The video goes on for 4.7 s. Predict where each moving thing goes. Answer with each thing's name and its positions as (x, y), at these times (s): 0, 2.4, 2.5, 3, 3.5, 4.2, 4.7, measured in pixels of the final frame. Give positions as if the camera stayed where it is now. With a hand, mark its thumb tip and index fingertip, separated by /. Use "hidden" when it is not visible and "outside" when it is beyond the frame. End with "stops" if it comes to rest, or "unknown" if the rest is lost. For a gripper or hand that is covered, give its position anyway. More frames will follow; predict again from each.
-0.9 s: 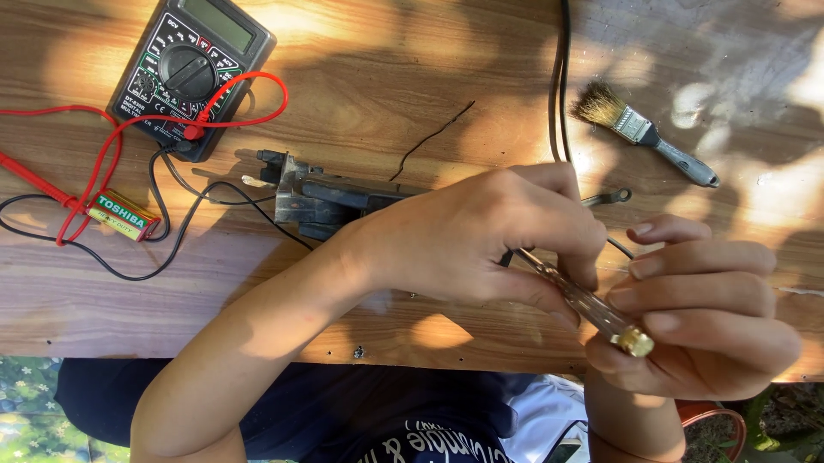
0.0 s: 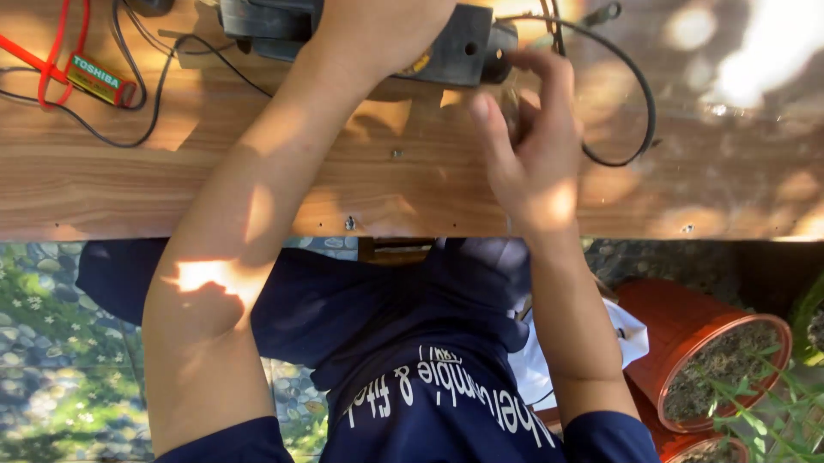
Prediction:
clear-handled tester screwdriver: (512, 116) (520, 241) (505, 236) (540, 268) (554, 269) (543, 262) (543, 269)
right hand: (479, 98)/(515, 55) (525, 206)/(508, 199) (513, 202)/(502, 193) (586, 213)/(574, 214) (633, 282)/(616, 248) (613, 272)/(610, 248) (602, 291)/(612, 261)

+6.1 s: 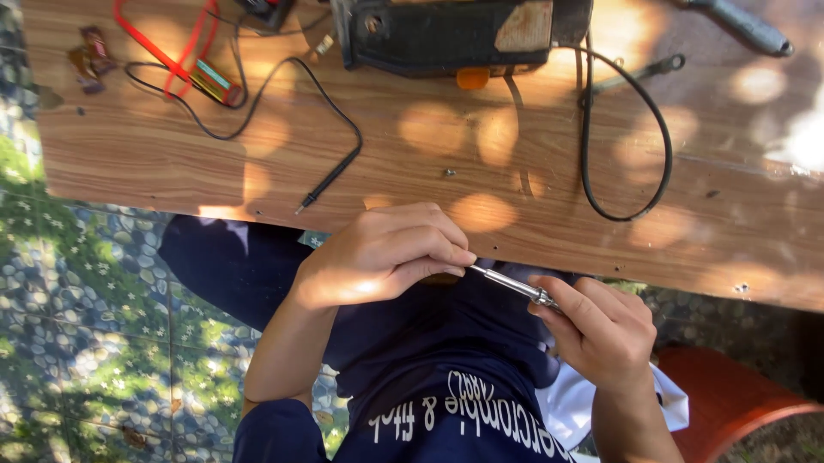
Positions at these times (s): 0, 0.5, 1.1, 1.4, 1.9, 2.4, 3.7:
clear-handled tester screwdriver: (537, 295) (543, 270) (535, 269) (538, 275) (534, 268) (526, 267) (520, 271)
left hand: (455, 273)/(463, 265) (482, 255)/(501, 226) (469, 228)/(482, 215) (463, 238)/(471, 226) (485, 250)/(498, 232) (477, 245)/(492, 224) (492, 252)/(510, 230)
right hand: (529, 296)/(539, 277) (531, 282)/(541, 260) (525, 274)/(539, 255) (525, 282)/(537, 260) (520, 280)/(523, 258) (516, 279)/(516, 260) (540, 282)/(509, 279)

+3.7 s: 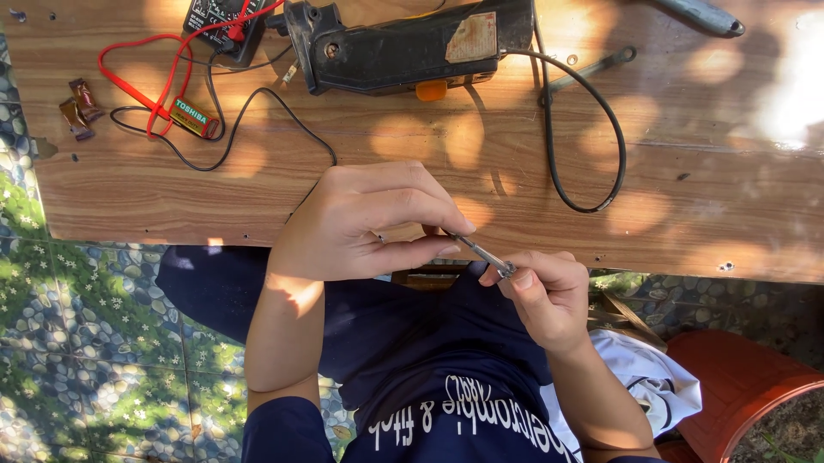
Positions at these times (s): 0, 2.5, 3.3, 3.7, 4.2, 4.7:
clear-handled tester screwdriver: (500, 266) (574, 224) (596, 214) (590, 156) (627, 167) (611, 164)
black corded power tool with orange switch: (412, 51) hidden hidden hidden (429, 129) (409, 146)
right hand: (519, 275)/(490, 275) (594, 235)/(560, 245) (585, 227)/(582, 216) (521, 179)/(587, 81) (470, 204)/(550, 88) (458, 205)/(522, 91)

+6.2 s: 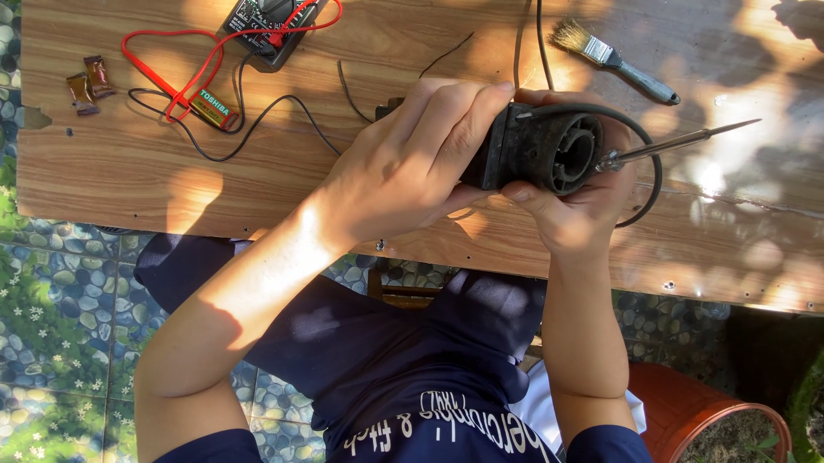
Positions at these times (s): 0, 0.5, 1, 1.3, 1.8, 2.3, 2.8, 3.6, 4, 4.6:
clear-handled tester screwdriver: (628, 157) (647, 147) (686, 119) (642, 142) (650, 156) (594, 146) (559, 159) (578, 189) (564, 199) (575, 169)
black corded power tool with orange switch: (476, 144) (499, 128) (500, 111) (486, 128) (493, 159) (509, 135) (494, 135) (465, 177) (463, 185) (443, 150)
left hand: (497, 180)/(504, 85) (504, 175)/(543, 69) (516, 157)/(555, 2) (484, 170)/(505, 63) (505, 218)/(524, 106) (506, 195)/(515, 86) (479, 109)/(538, 68) (486, 242)/(517, 121) (501, 231)/(497, 135) (514, 143)/(503, 107)
right hand: (502, 193)/(562, 105) (535, 176)/(593, 92) (547, 157)/(599, 94) (527, 163)/(577, 102) (559, 207)/(580, 116) (520, 200)/(565, 109) (470, 200)/(512, 126) (507, 230)/(518, 166) (497, 225)/(504, 179) (531, 166)/(558, 133)

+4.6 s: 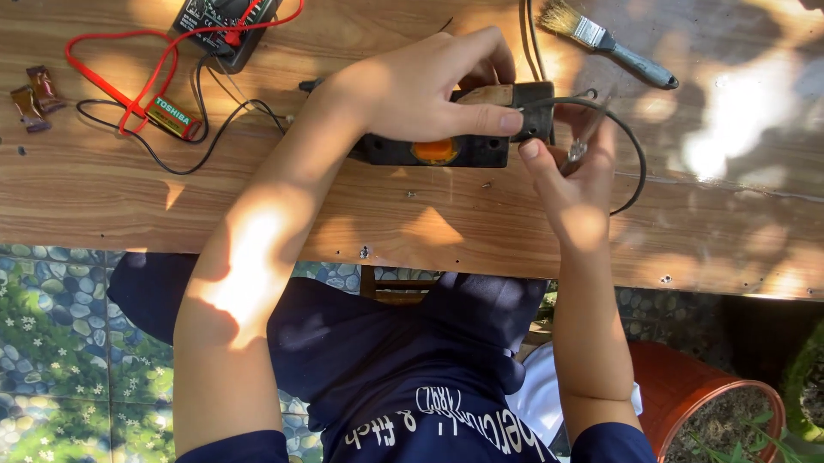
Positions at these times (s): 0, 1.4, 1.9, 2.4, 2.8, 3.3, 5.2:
clear-handled tester screwdriver: (579, 148) (534, 151) (535, 167) (581, 229) (583, 215) (545, 242) (412, 223)
black corded power tool with orange switch: (431, 131) (405, 142) (405, 150) (399, 142) (400, 136) (403, 138) (393, 116)
left hand: (512, 124)/(498, 79) (466, 169)/(458, 114) (444, 133)/(464, 107) (447, 135)/(462, 107) (447, 129)/(459, 102) (462, 172)/(464, 95) (473, 141)/(438, 76)
right hand: (531, 145)/(561, 107) (497, 180)/(505, 132) (494, 195)/(511, 137) (567, 212)/(556, 237) (565, 210)/(562, 215) (512, 230)/(517, 209) (412, 209)/(409, 197)

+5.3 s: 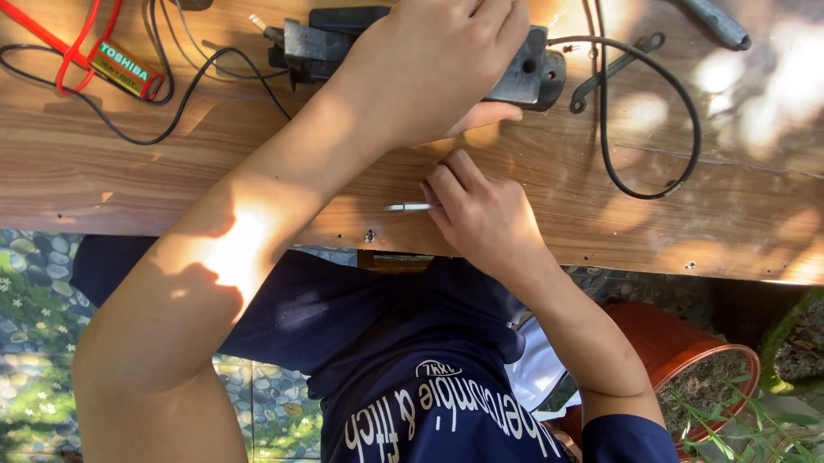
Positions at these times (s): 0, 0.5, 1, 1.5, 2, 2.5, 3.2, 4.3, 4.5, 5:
clear-handled tester screwdriver: (427, 206) outside outside outside (556, 9) (528, 18) outside (699, 102) (624, 134) (583, 195)
black corded power tool with orange switch: (412, 58) (414, 104) (413, 113) (413, 113) (416, 108) (416, 106) (415, 107) (408, 98) (406, 99) (407, 112)
small metal screw: hidden hidden hidden outside outside outside outside (594, 112) (540, 123) (521, 157)
left hand: (519, 99)/(490, 7) (497, 156)/(501, 64) (489, 158)/(499, 62) (487, 167)/(499, 56) (487, 149)/(501, 58) (496, 137)/(499, 58) (490, 144)/(501, 57) (496, 149)/(478, 70) (486, 132)/(476, 73) (475, 84)/(480, 68)
right hand: (431, 188)/(433, 176) outside outside outside outside (539, 18)/(535, 2) outside (604, 128)/(606, 105) (552, 136)/(556, 120) (527, 166)/(532, 149)

